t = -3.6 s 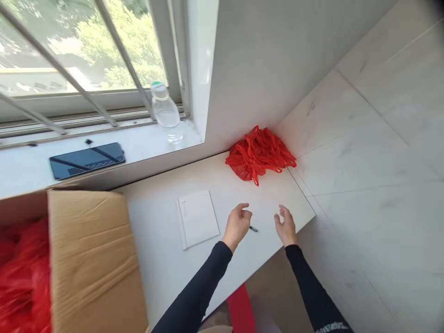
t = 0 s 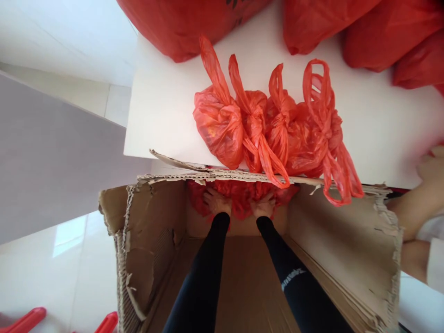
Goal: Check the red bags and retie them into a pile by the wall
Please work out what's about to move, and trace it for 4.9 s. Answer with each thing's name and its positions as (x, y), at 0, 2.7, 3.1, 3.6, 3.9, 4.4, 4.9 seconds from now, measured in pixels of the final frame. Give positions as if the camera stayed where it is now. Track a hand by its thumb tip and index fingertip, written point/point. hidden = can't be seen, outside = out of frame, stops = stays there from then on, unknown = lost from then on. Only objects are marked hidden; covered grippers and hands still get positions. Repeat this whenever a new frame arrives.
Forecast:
bunch of knotted red bags: (265, 195) outside hidden hidden hidden hidden hidden

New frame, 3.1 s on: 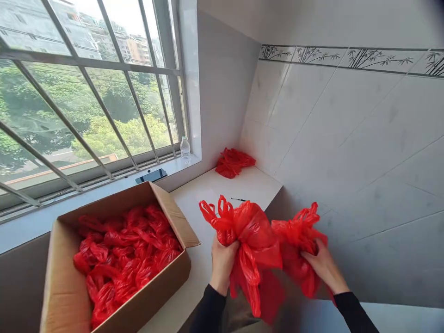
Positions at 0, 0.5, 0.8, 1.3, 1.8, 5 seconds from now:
bunch of knotted red bags: (246, 242) (217, 179) (217, 172) (225, 171) stops
bunch of knotted red bags: (298, 245) (252, 169) (237, 158) (240, 156) stops
small knotted red bag: hidden hidden (204, 182) (213, 182) stops
left hand: (237, 235)/(233, 233) (211, 169)/(211, 171) (214, 166)/(211, 168) (224, 186)/(223, 184) (224, 209)/(224, 207) (229, 235)/(226, 234)
right hand: (302, 249)/(305, 241) (249, 161)/(251, 157) (233, 156)/(235, 151) (239, 194)/(237, 189) (246, 204)/(245, 203) (242, 230)/(239, 229)

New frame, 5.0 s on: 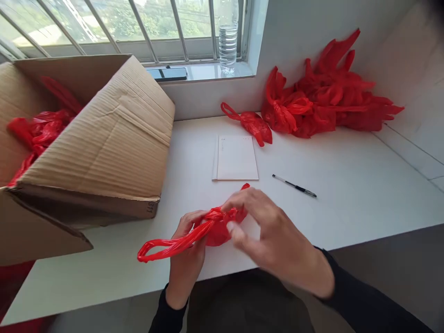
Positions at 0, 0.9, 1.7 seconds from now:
left hand: (206, 223)/(205, 216) (182, 211)/(184, 207) (172, 216)/(177, 211)
right hand: (232, 248)/(222, 239) (254, 203)/(255, 209) (243, 233)/(231, 216)

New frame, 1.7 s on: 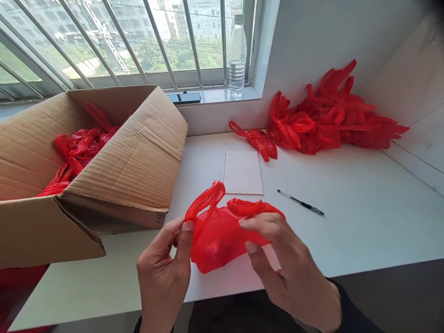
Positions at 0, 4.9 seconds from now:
red bag of wrapped snacks: (222, 236) (229, 243)
left hand: (188, 225)/(192, 221) (199, 237)/(212, 239)

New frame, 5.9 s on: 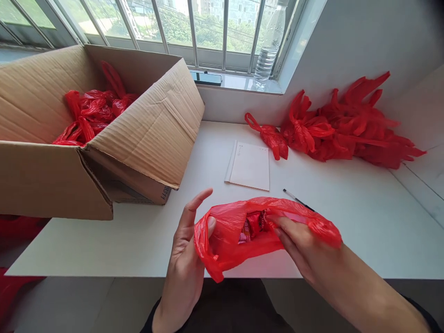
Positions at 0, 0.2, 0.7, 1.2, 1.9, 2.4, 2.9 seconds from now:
red bag of wrapped snacks: (253, 231) (255, 232) (267, 235) (260, 224) (290, 246) (253, 234) (247, 227)
left hand: (215, 219)/(212, 193) (221, 228)/(230, 213) (229, 237)/(247, 224) (220, 228)/(240, 233) (306, 208)/(280, 241) (278, 226)/(276, 234) (232, 210)/(253, 182)
right hand: (289, 239)/(271, 228) (289, 234)/(268, 230) (314, 221)/(304, 209) (306, 225)/(293, 224) (317, 211)/(305, 166) (281, 225)/(267, 191) (255, 198)/(249, 207)

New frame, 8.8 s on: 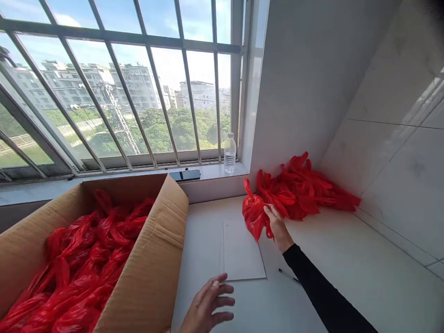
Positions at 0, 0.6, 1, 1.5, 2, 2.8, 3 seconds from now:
small knotted red bag: (255, 214) (247, 290) (251, 300) (254, 300) (245, 274) (253, 281) (251, 275)
right hand: (264, 207)/(259, 207) (250, 255)/(242, 257) (256, 263)/(252, 263) (257, 262)/(250, 259) (260, 260)/(251, 258) (256, 266)/(253, 263) (257, 261)/(253, 257)

